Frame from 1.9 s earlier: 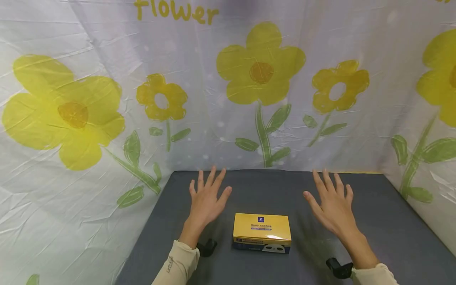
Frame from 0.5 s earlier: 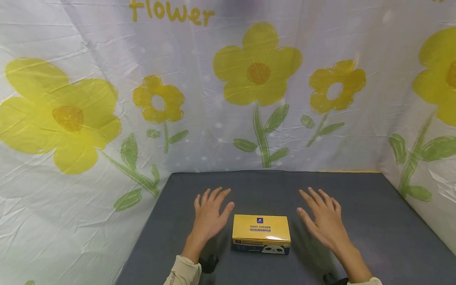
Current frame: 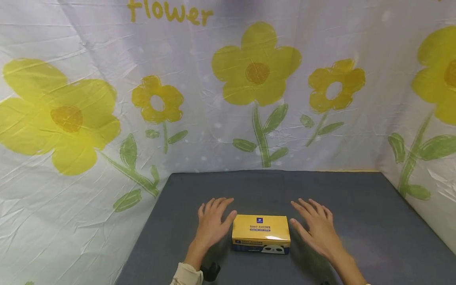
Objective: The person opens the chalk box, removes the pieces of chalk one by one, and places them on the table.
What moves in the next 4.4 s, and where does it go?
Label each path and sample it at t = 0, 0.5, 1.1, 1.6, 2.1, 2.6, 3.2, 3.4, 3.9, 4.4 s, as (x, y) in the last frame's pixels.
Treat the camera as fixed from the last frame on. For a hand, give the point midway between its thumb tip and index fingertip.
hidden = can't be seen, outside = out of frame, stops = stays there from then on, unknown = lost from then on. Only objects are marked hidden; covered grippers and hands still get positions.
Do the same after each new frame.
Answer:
left hand: (231, 205) (238, 220) (238, 226) (238, 226) (238, 228) stops
right hand: (286, 211) (277, 220) (270, 225) (267, 228) (263, 232) (260, 233) (259, 231) (259, 231) (260, 226) (280, 230)

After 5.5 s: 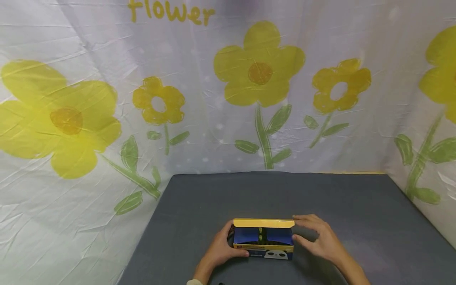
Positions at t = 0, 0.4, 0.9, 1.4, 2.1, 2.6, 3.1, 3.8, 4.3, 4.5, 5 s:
left hand: (241, 233) (239, 232) (240, 233) (240, 233) (241, 233) (241, 234) (237, 231) (240, 226) (246, 226) (248, 224) (242, 216)
right hand: (287, 229) (284, 220) (282, 212) (280, 209) (279, 208) (279, 210) (290, 213) (282, 224) (276, 228) (273, 228) (271, 219)

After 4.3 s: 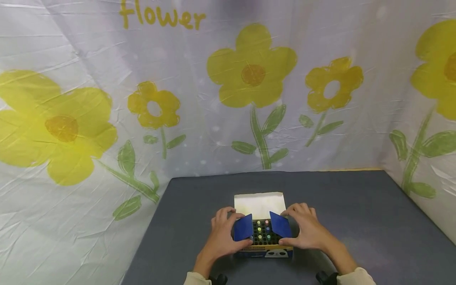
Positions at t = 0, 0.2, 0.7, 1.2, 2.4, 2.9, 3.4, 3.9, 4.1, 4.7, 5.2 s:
left hand: (245, 227) (247, 225) (240, 216) (224, 216) (226, 235) (227, 236) (226, 235) (226, 228) (230, 225) (235, 223) (235, 224)
right hand: (274, 228) (271, 227) (269, 218) (283, 216) (286, 232) (284, 234) (285, 234) (288, 232) (288, 231) (280, 229) (270, 229)

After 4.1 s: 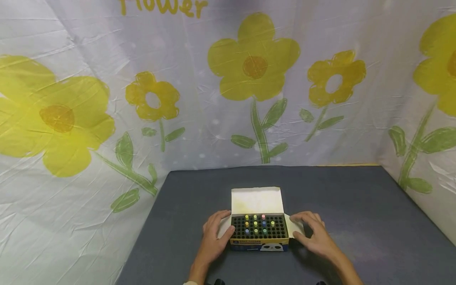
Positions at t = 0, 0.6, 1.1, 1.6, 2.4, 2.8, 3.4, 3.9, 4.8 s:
pale yellow chalk stick: (273, 224) (273, 224) (273, 224) (273, 224) (272, 224) (272, 223) (273, 221) (281, 219) (314, 223)
right hand: (286, 225) (279, 223) (269, 223) (267, 223) (267, 222) (266, 222) (268, 217) (276, 208) (308, 210)

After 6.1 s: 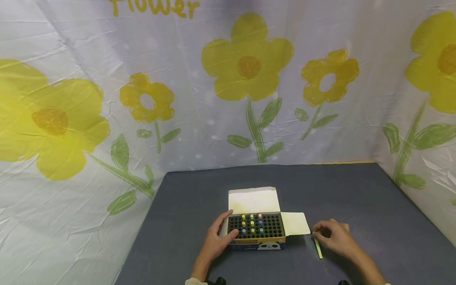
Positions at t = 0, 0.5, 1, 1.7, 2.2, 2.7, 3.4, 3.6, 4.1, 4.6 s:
teal green chalk stick: (261, 231) (261, 231) (261, 231) (261, 231) (261, 231) (261, 231) (260, 230) (260, 228) (265, 223) (281, 222)
right hand: (306, 233) (306, 233) (307, 215) (283, 218) (265, 225) (256, 231) (254, 229) (254, 225) (260, 213) (277, 209)

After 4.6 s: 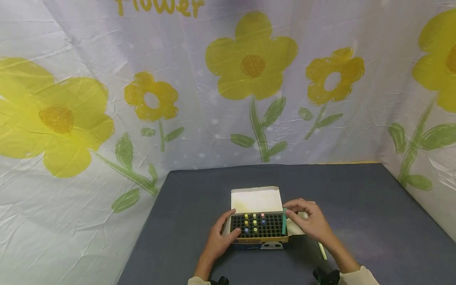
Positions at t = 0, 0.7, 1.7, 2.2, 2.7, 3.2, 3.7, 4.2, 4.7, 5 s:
teal green chalk stick: (284, 222) (323, 230) (329, 247) (329, 249) (326, 246) stops
right hand: (281, 209) (318, 216) (317, 232) (314, 234) (309, 212) (282, 209) (261, 219) (257, 222) stops

